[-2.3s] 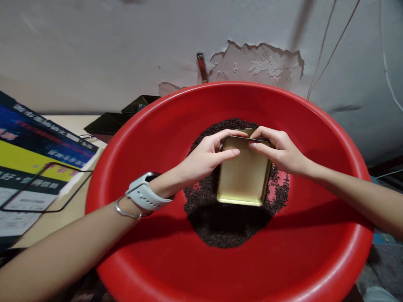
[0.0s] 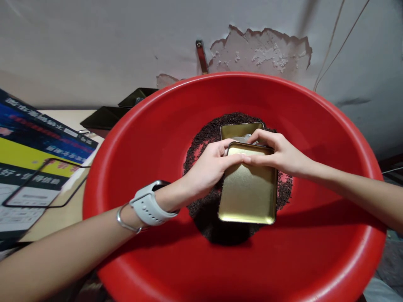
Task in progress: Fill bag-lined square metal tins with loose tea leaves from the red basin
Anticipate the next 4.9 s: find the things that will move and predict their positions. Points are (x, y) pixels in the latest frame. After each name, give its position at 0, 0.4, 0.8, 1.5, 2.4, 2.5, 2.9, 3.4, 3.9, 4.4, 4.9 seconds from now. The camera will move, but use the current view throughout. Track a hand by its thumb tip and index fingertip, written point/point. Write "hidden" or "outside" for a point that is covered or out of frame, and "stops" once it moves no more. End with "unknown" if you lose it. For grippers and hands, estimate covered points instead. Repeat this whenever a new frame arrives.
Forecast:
left hand: (257, 156)/(255, 148) (258, 157)/(254, 151) (257, 158)/(254, 152) (254, 158)/(254, 152) (258, 158)/(252, 155) (258, 158)/(252, 154) (256, 158)/(252, 154) (257, 159)/(252, 155) (257, 157)/(253, 149) (257, 158)/(250, 148) (251, 166)/(253, 157)
right hand: (244, 162)/(249, 151) (243, 160)/(248, 152) (243, 161)/(249, 152) (244, 162)/(250, 152) (245, 164)/(250, 152) (245, 163)/(250, 152) (244, 163)/(250, 152) (243, 163)/(249, 152) (243, 162)/(249, 151) (247, 160)/(250, 151) (253, 167)/(250, 160)

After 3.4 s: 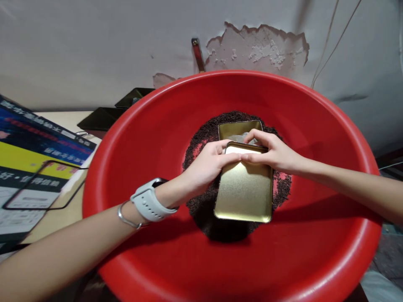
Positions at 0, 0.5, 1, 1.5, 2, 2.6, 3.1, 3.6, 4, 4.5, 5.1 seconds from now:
gold rectangular tin lid: (245, 182) (244, 180) (246, 175) (245, 177) (245, 177) (244, 174) (242, 176) (287, 83) (281, 155) (276, 171) (276, 171)
square metal tea tin: (238, 132) (238, 132) (238, 132) (238, 132) (238, 132) (238, 132) (238, 132) (238, 132) (238, 132) (242, 159) (242, 152)
left hand: (253, 156)/(249, 152) (253, 154)/(250, 147) (253, 155)/(247, 146) (248, 163)/(250, 154) (243, 162)/(248, 153) (248, 158)/(244, 149) (250, 154)/(243, 145) (236, 136)/(239, 133) (235, 167)/(235, 155) (234, 173)/(240, 180) (243, 154)/(236, 149)
right hand: (240, 160)/(246, 150) (240, 159)/(246, 148) (243, 157)/(247, 149) (249, 164)/(246, 157) (249, 162)/(245, 156) (253, 159)/(242, 154) (253, 153)/(242, 152) (309, 71)/(307, 63) (282, 136)/(273, 133) (248, 153)/(250, 155) (254, 147)/(234, 140)

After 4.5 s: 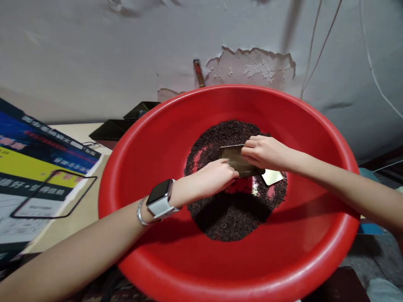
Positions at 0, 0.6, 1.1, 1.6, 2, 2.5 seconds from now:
clear plastic liner bag: (236, 145) (238, 148) (235, 143) (240, 138) (240, 143) (243, 144)
left hand: (233, 175)/(239, 181) (240, 157)/(234, 153) (224, 137)/(225, 150) (231, 137)/(231, 136) (227, 134)/(223, 135) (234, 149)/(224, 143)
right hand: (245, 156)/(247, 158) (249, 150)/(232, 145) (249, 147)/(234, 134) (250, 145)/(244, 132) (251, 147)/(254, 143) (259, 145)/(261, 147)

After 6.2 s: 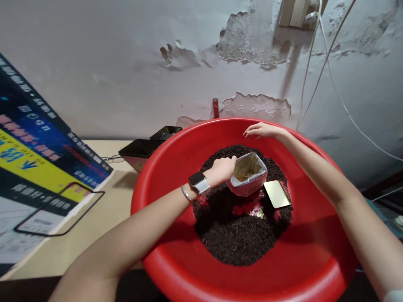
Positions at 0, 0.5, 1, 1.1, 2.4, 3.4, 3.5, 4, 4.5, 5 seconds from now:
square metal tea tin: (247, 175) (261, 190) (244, 172) (243, 172) (242, 176) (244, 173) (244, 173) (244, 174) stops
clear plastic liner bag: (248, 171) (261, 188) (243, 171) (242, 171) (242, 175) (244, 171) (244, 171) (244, 173) (244, 178) (246, 175)
left hand: (232, 167)/(233, 163) (240, 177)/(250, 164) (224, 167)/(225, 159) (224, 167)/(223, 162) (223, 168)/(221, 165) (227, 168)/(226, 161) (227, 168)/(226, 161) (227, 168)/(226, 164) (228, 168)/(226, 168) (230, 169)/(228, 163)
right hand: (247, 133)/(243, 136) (237, 156)/(237, 147) (242, 153)/(243, 151) (244, 151)/(244, 151) (242, 139)/(244, 156) (243, 155)/(244, 157) (243, 154)/(245, 156) (236, 136)/(236, 144) (237, 152)/(237, 162) (234, 150)/(232, 150)

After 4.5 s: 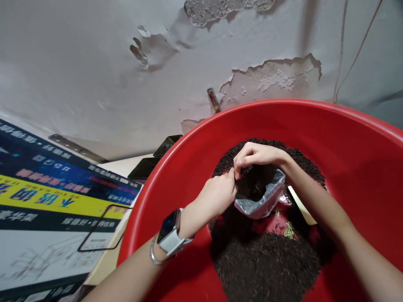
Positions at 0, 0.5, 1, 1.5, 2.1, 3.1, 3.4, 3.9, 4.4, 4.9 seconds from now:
left hand: (234, 182)/(234, 178) (237, 182)/(236, 170) (237, 183)/(236, 168) (237, 183)/(236, 168) (238, 183)/(239, 178) (238, 183)/(237, 169) unknown
right hand: (236, 167)/(241, 178) (243, 150)/(243, 148) (256, 155)/(261, 151) (258, 147)/(259, 153) (242, 175)/(243, 179) (257, 154)/(266, 140) (257, 156)/(262, 147) (238, 126)/(237, 127) (245, 169)/(240, 168) (257, 143)/(244, 150)

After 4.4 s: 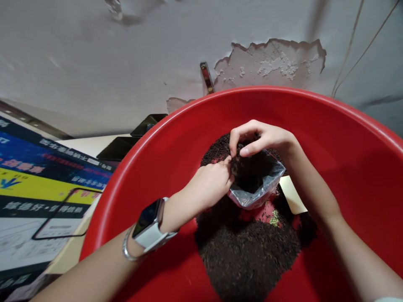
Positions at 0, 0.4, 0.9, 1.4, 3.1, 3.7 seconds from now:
left hand: (231, 171)/(231, 169) (231, 171)/(230, 160) (229, 172)/(229, 157) stops
right hand: (242, 157)/(235, 156) (257, 130)/(239, 137) (256, 152)/(263, 143) (243, 146)/(244, 145) (245, 150)/(243, 143) (235, 129)/(235, 121)

